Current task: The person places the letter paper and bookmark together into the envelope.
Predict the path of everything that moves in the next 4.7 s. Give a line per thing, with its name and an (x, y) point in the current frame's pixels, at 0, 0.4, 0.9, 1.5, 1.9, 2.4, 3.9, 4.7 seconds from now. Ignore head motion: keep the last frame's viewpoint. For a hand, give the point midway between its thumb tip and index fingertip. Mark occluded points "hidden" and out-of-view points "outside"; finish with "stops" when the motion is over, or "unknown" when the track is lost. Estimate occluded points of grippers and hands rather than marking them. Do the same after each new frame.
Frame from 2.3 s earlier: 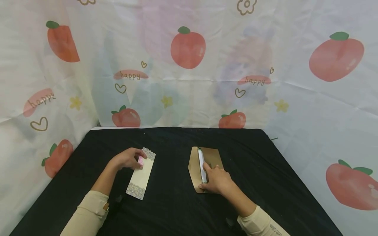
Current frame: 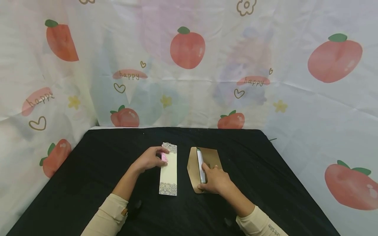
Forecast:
folded cream letter paper with pink bookmark: (169, 168) (171, 170) (177, 169) (182, 170) (186, 170) (187, 169) (191, 168) (193, 169)
left hand: (174, 158) (178, 159) (183, 158) (188, 159) (191, 159) (193, 157) (195, 157) (197, 159)

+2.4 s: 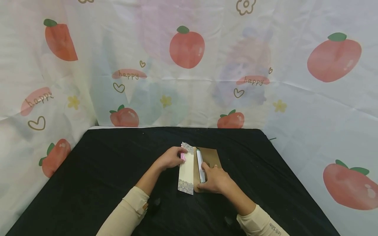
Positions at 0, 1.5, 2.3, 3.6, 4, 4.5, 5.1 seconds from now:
folded cream letter paper with pink bookmark: (187, 168) (191, 167) (193, 169) (195, 168) stops
left hand: (192, 157) (195, 157) (197, 159) (198, 159) stops

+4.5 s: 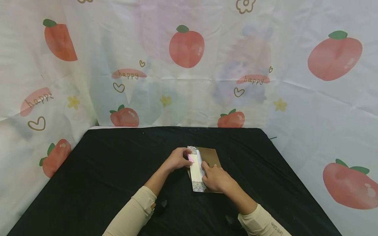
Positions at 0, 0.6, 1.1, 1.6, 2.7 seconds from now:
left hand: (199, 158) (200, 159) (202, 159) (203, 160) (206, 160)

